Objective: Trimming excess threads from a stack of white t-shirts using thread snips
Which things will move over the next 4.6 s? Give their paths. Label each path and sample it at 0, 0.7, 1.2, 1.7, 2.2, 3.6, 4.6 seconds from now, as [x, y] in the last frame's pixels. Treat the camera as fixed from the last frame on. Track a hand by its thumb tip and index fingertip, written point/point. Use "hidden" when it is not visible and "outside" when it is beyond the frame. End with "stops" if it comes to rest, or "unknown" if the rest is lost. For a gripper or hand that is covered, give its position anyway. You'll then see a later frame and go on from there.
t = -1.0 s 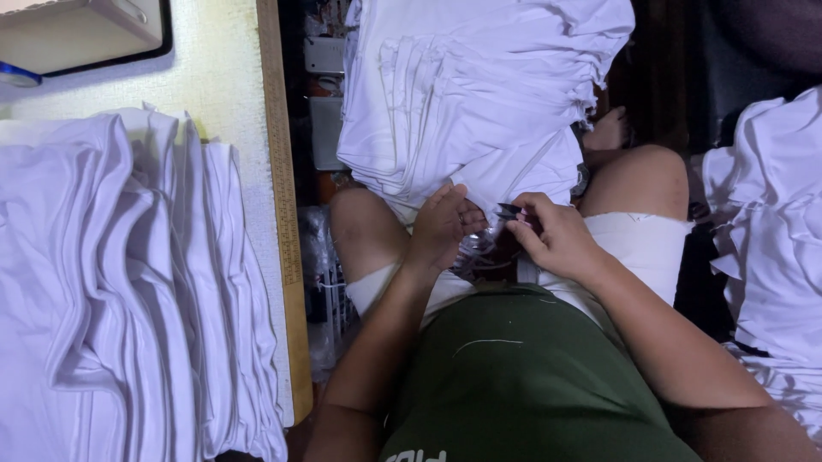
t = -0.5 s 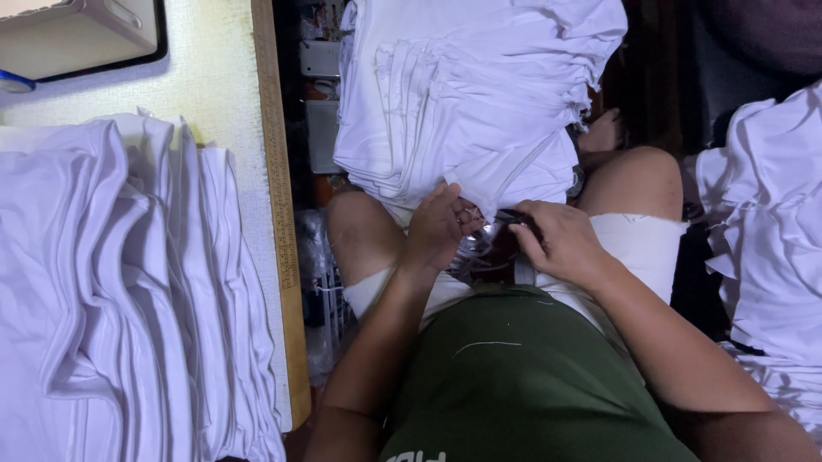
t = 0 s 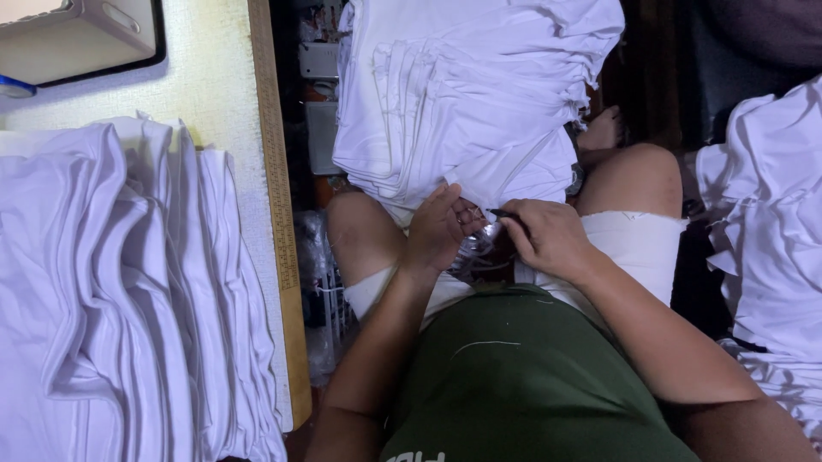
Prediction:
thread snips with black blades: [510, 216] [502, 234] [516, 215] [509, 216] [511, 212] [523, 274] [513, 221]
left hand: [457, 185]/[456, 198] [472, 196]/[468, 200] [460, 191]/[455, 196] [462, 185]/[457, 203] [466, 192]/[461, 205] [474, 198]/[479, 200] [471, 191]/[475, 199]
right hand: [503, 222]/[502, 205] [509, 241]/[500, 230] [515, 227]/[514, 200] [504, 225]/[503, 204] [508, 223]/[508, 199] [518, 293]/[516, 295] [506, 229]/[500, 206]

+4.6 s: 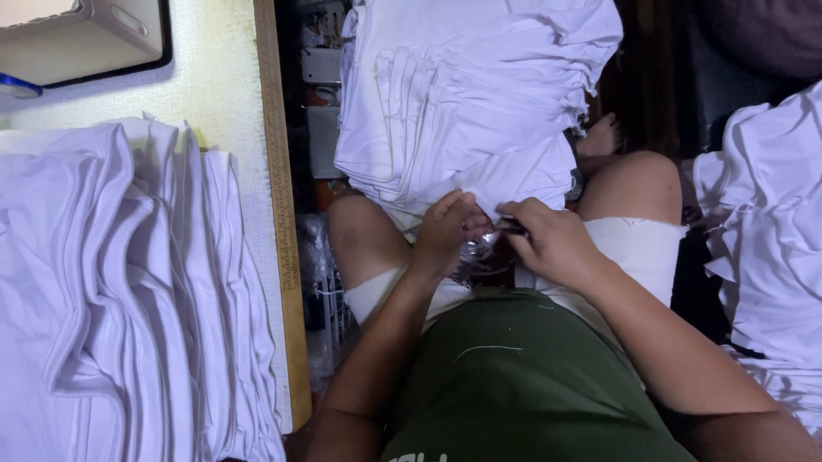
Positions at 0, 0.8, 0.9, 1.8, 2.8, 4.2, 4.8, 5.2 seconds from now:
thread snips with black blades: [512, 225] [533, 217] [521, 211] [542, 210] [523, 249] [547, 205] [526, 212] [516, 184]
left hand: [471, 195]/[475, 203] [469, 188]/[472, 197] [476, 192]/[480, 200] [511, 225]/[500, 206] [490, 212]/[499, 213] [503, 241]/[492, 248] [435, 93]/[429, 111] [437, 113]/[412, 92]
right hand: [506, 232]/[500, 209] [515, 226]/[523, 202] [499, 219]/[509, 200] [517, 205]/[519, 209] [517, 227]/[510, 243] [528, 199]/[530, 204] [509, 210]/[515, 216] [517, 194]/[513, 173]

